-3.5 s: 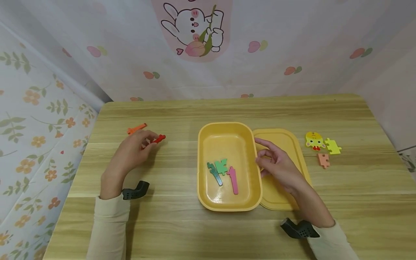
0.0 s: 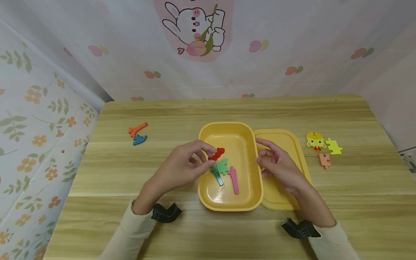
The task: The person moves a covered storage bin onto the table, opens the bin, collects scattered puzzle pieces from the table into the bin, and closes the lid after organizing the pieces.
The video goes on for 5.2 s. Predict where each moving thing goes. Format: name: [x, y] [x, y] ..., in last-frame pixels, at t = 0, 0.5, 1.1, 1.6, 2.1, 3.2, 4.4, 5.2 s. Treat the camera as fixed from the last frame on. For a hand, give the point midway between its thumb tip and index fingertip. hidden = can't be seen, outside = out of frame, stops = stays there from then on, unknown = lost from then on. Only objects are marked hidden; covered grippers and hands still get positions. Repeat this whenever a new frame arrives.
long red puzzle piece: [214, 156] [217, 160] [226, 177] stops
blue puzzle piece: [140, 139] [140, 139] [140, 139] [140, 139] hidden [140, 140] [140, 142] [151, 135]
left hand: [217, 162] [222, 164] [223, 167] [205, 154] [160, 137] [146, 138] [145, 141] [156, 136]

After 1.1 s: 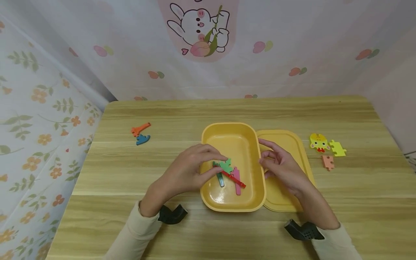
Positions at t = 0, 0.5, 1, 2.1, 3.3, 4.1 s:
blue puzzle piece: [142, 139] [142, 139] hidden [144, 140] [143, 141] [155, 135]
left hand: [226, 168] [208, 154] [163, 137] [149, 138] [148, 141] [160, 136]

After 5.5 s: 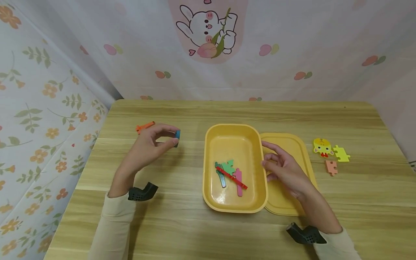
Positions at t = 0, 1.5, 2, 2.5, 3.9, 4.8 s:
blue puzzle piece: [177, 137] [206, 146] [216, 153] [222, 161] stops
left hand: [179, 137] [208, 145] [218, 155] [227, 165] [209, 151] [176, 132]

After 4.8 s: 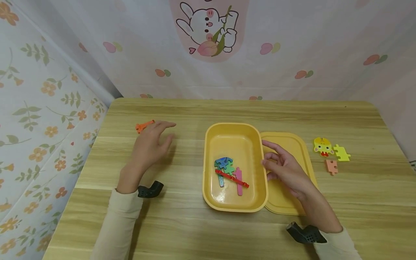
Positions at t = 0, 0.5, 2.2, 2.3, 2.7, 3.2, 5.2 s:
long orange puzzle piece: [144, 126] [144, 126] [151, 128] [151, 128] [151, 127] [156, 127] [197, 142]
left hand: [176, 131] [168, 127] [152, 128] [151, 128] [152, 126] [159, 125] [200, 137]

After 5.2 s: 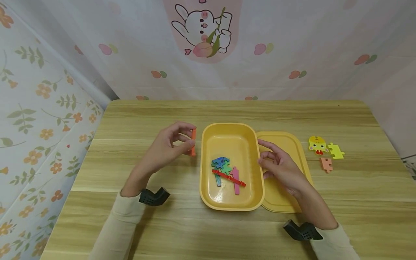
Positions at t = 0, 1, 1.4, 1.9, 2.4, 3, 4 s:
long orange puzzle piece: [194, 142] [211, 156] [213, 159] [215, 160] [216, 173] stops
left hand: [197, 137] [218, 153] [223, 161] [224, 162] [215, 150] [207, 151] [206, 151]
right hand: [260, 152] [260, 151] [259, 151] [260, 152] [260, 151] [260, 152] [272, 147]

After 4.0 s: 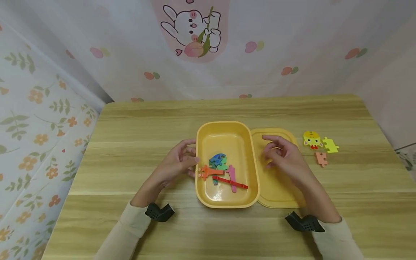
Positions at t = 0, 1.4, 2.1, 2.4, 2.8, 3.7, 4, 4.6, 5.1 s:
salmon pink puzzle piece: [321, 159] hidden [318, 153] [318, 150] [316, 147] [298, 146] [290, 146] [282, 146] [269, 150]
right hand: [266, 144] [323, 150] [322, 154] [322, 153] [319, 149] unknown

